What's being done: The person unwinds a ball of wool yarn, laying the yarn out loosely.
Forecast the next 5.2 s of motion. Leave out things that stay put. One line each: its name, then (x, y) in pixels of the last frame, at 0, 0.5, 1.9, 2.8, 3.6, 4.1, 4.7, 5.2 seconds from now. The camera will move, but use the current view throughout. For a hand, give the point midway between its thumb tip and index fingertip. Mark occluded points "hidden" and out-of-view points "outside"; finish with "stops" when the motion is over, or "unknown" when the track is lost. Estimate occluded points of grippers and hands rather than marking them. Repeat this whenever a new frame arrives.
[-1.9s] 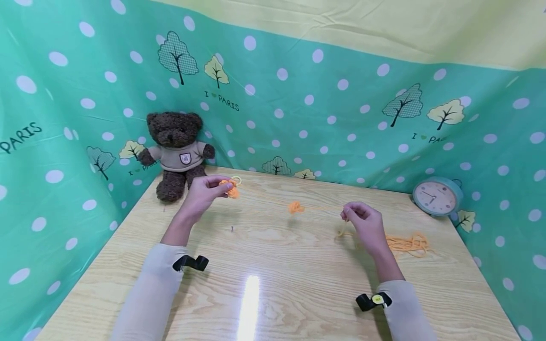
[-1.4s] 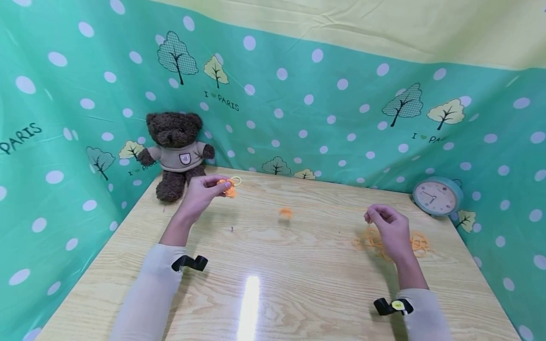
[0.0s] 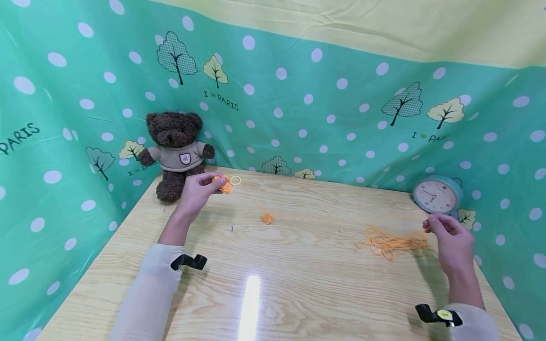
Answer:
right hand: (430, 218) (453, 229) (433, 229) (316, 210) (293, 223) (294, 223) (313, 213) (336, 210)

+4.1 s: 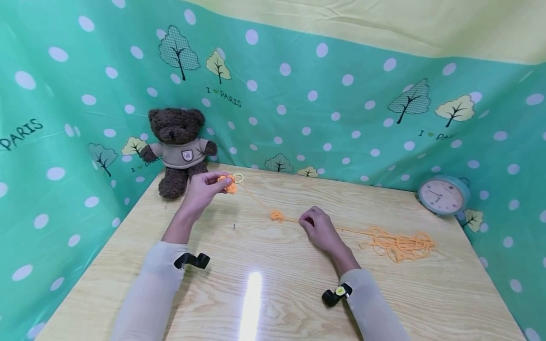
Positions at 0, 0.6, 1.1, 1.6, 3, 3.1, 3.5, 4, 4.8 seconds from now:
orange wool yarn: (229, 186) (228, 185) (228, 185) (225, 183) (219, 179) (219, 178) (217, 177) stops
left hand: (226, 178) (224, 177) (225, 177) (221, 176) (214, 171) (214, 171) stops
right hand: (297, 222) (316, 212) (340, 210) (360, 205) (417, 210) (423, 212) (440, 219) (456, 230) (472, 242)

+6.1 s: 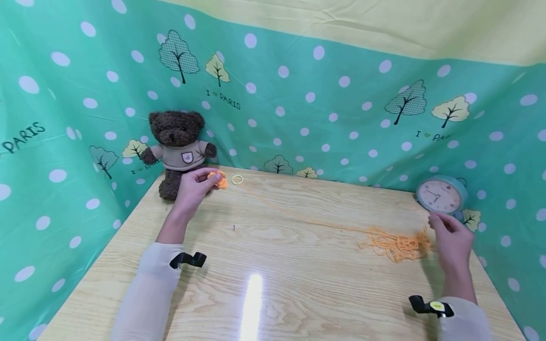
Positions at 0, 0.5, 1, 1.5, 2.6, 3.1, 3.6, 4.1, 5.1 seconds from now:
orange wool yarn: (221, 182) (223, 183) (224, 183) (226, 184) (230, 185) (230, 186) (232, 187) stops
left hand: (217, 174) (218, 174) (220, 175) (223, 177) (226, 179) (226, 180) stops
right hand: (430, 214) (353, 193) (297, 192) (268, 200) (285, 199) (314, 192) (331, 191) (354, 190) (381, 189)

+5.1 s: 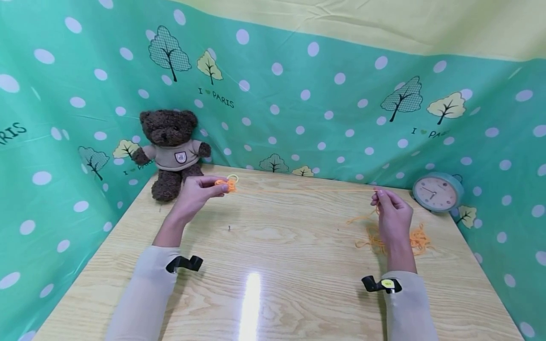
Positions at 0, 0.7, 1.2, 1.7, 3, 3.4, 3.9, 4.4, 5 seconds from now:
orange wool yarn: (229, 186) (226, 183) (227, 185) (227, 184) (224, 179) (223, 178) (218, 175) (215, 174) (224, 179)
left hand: (223, 183) (220, 182) (220, 182) (221, 182) (216, 180) (213, 179) (209, 176) (207, 176) (214, 179)
right hand: (377, 188) (395, 191) (413, 193) (425, 200) (449, 215) (457, 218) (464, 227) (471, 238) (452, 231)

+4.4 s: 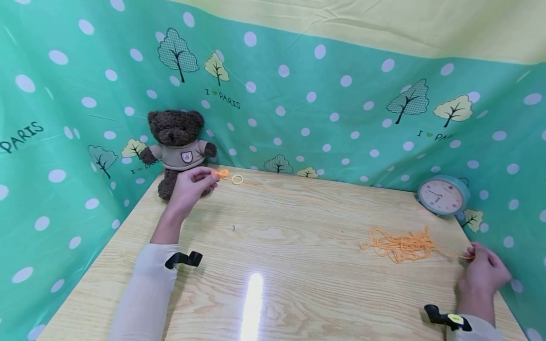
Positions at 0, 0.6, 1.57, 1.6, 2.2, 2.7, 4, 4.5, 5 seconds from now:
orange wool yarn: (221, 173) (229, 179) (231, 182) (232, 183) (235, 184) (233, 183) (237, 190) stops
left hand: (213, 175) (220, 178) (224, 181) (224, 181) (226, 182) (224, 180) (229, 185) stops
right hand: (477, 241) (458, 234) (327, 192) (324, 192) (276, 196) (254, 205) (297, 193) (321, 196) (342, 197)

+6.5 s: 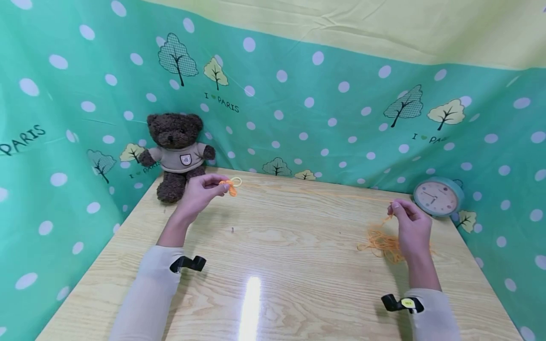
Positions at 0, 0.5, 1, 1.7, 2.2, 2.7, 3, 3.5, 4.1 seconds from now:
left hand: (225, 183) (224, 183) (223, 183) (222, 182) (219, 180) (216, 179) stops
right hand: (392, 202) (402, 207) (420, 213) (434, 219) (435, 225) (455, 233) (463, 238) (466, 245) (456, 246)

